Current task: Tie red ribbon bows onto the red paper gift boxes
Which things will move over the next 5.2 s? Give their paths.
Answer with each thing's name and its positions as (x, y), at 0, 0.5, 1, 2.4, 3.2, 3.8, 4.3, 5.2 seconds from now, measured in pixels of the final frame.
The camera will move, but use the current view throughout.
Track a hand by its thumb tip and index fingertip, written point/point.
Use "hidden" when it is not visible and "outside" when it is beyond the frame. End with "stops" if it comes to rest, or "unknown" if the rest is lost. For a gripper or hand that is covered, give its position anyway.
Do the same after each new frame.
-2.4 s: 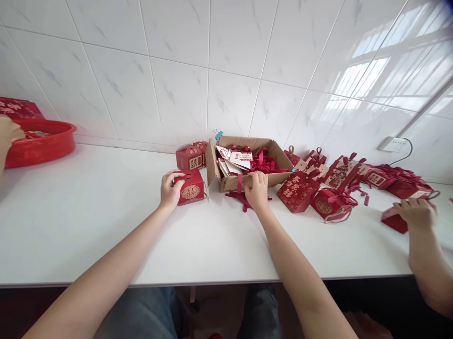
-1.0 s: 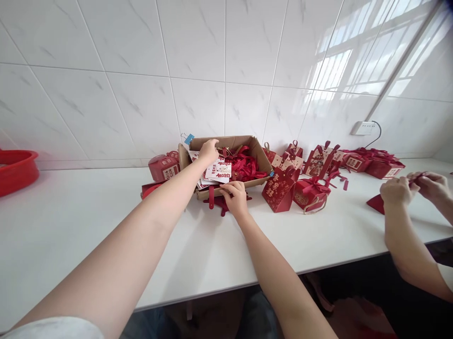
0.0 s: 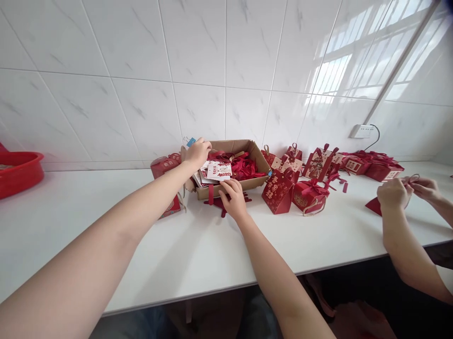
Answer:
red gift box with rope handles: (172, 205) (172, 205) (172, 205) (172, 205) (172, 205) (172, 205) (166, 203) (190, 214)
short gold ribbon strip: hidden (192, 185) (189, 229) (188, 237) (186, 233) (180, 217) (207, 208) (237, 197)
left hand: (208, 148)/(211, 151) (186, 189)/(189, 190) (194, 219)/(200, 221) (199, 216)/(197, 213) (197, 211)/(194, 209) (196, 210)/(198, 209) (163, 194)/(161, 189) (188, 205)/(188, 199)
right hand: (222, 190)/(218, 182) (218, 193)/(218, 180) (197, 213)/(198, 213) (199, 210)/(203, 213) (195, 212)/(198, 204) (196, 214)/(202, 210) unknown

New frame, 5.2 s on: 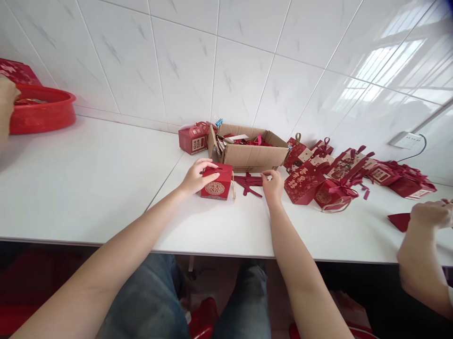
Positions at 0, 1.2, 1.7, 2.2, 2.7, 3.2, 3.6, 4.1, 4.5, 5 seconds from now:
red gift box with rope handles: (217, 183) (227, 188) (226, 188) (226, 183) (225, 184) (226, 187) (226, 190) stops
short gold ribbon strip: (270, 177) (270, 188) stops
long red satin ribbon: hidden hidden (301, 108) (348, 142) (259, 203) (258, 199) (255, 199) (251, 200) stops
left hand: (218, 174)/(217, 169) (228, 183)/(228, 177) (228, 183)/(228, 177) (229, 186)/(224, 174) (226, 182)/(223, 163) (222, 181)/(219, 158) (220, 182)/(229, 174) (220, 183)/(224, 171) stops

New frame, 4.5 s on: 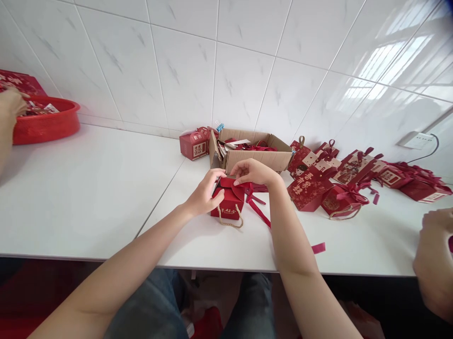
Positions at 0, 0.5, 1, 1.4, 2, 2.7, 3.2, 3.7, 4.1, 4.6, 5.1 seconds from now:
red gift box with rope handles: (228, 200) (229, 202) (229, 204) (238, 202) (228, 206) stops
long red satin ribbon: (256, 208) (255, 207) (256, 208) (259, 207) (242, 189) (240, 207) (241, 205) stops
left hand: (221, 192)/(226, 178) (223, 192)/(227, 179) (222, 196)/(229, 183) (224, 193)/(228, 179) (223, 185)/(225, 176) (219, 177)/(215, 178) (219, 178)/(219, 176) (215, 178)/(216, 178) (215, 178)/(217, 179) (213, 180)/(218, 180) (214, 174)/(216, 182)
right hand: (234, 185)/(231, 178) (233, 191)/(228, 184) (244, 189)/(241, 187) (243, 176)/(243, 177) (271, 132)/(268, 131) (220, 176)/(230, 172) (215, 180)/(227, 174) (224, 178)/(231, 173) (226, 181)/(230, 177) (222, 181)/(227, 177) (221, 181)/(226, 177)

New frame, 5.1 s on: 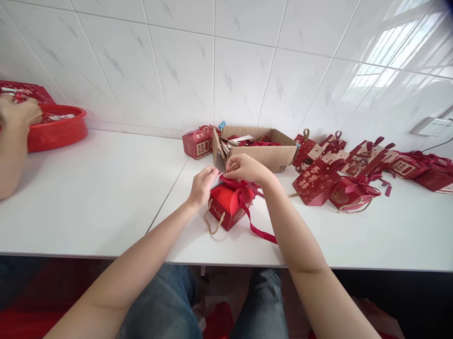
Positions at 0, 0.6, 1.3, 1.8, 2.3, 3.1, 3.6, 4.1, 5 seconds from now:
long red satin ribbon: (244, 199) (245, 197) (234, 185) (227, 179) (236, 183) (248, 168) (246, 167) (241, 170) (242, 163)
left hand: (217, 171)/(220, 178) (215, 168)/(213, 174) (192, 103)/(195, 116) (193, 67)/(194, 78) (206, 60)/(200, 69) (246, 65)/(242, 71) (248, 76)/(247, 78) (246, 74)/(240, 73) (249, 75)/(244, 75)
right hand: (225, 178)/(229, 173) (226, 176)/(231, 172) (246, 195)/(263, 206) (272, 199)/(270, 208) (292, 126)/(280, 135) (267, 109)/(259, 116) (268, 101)/(264, 107) (263, 116)/(262, 123) (262, 99)/(258, 108)

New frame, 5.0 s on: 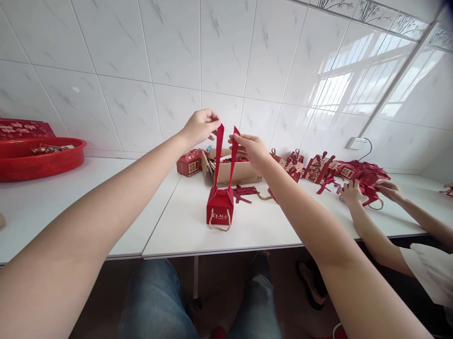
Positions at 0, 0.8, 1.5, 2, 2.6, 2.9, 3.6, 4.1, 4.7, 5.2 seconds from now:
long red satin ribbon: (224, 169) (225, 159) (225, 160) (228, 170) (226, 166) (226, 166) (223, 192) stops
left hand: (224, 125)/(221, 124) (230, 129)/(229, 129) (230, 133)/(228, 131) (227, 165)/(229, 156) (234, 149)/(232, 149) (221, 149)/(221, 152) (187, 184)/(184, 186) (188, 189)/(184, 192) (219, 194)/(222, 191) (220, 197)/(214, 192)
right hand: (232, 135)/(230, 139) (223, 130)/(224, 139) (222, 133)/(221, 143) (225, 152)/(229, 157) (230, 153)/(225, 160) (239, 160)/(235, 165) (276, 193)/(271, 200) (276, 195)/(272, 203) (233, 196)/(230, 193) (231, 198)/(228, 198)

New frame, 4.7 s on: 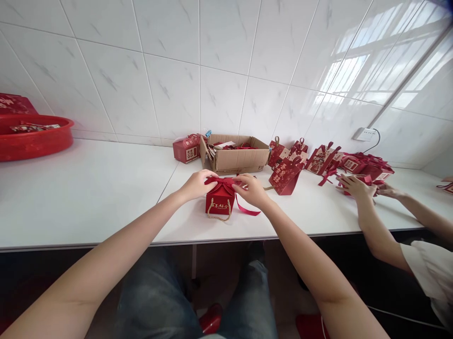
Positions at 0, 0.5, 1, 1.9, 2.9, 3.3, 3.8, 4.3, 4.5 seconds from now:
left hand: (218, 183)/(221, 180) (219, 187)/(213, 181) (220, 187)/(203, 189) (217, 188)/(202, 187) (221, 188)/(221, 181) (227, 175)/(228, 176) (225, 177)/(225, 171) (218, 182)/(210, 177) (224, 175)/(219, 176)
right hand: (233, 186)/(230, 182) (230, 188)/(227, 188) (235, 187)/(228, 187) (236, 190)/(234, 186) (237, 178)/(232, 175) (234, 179)/(235, 180) (225, 180)/(225, 182) stops

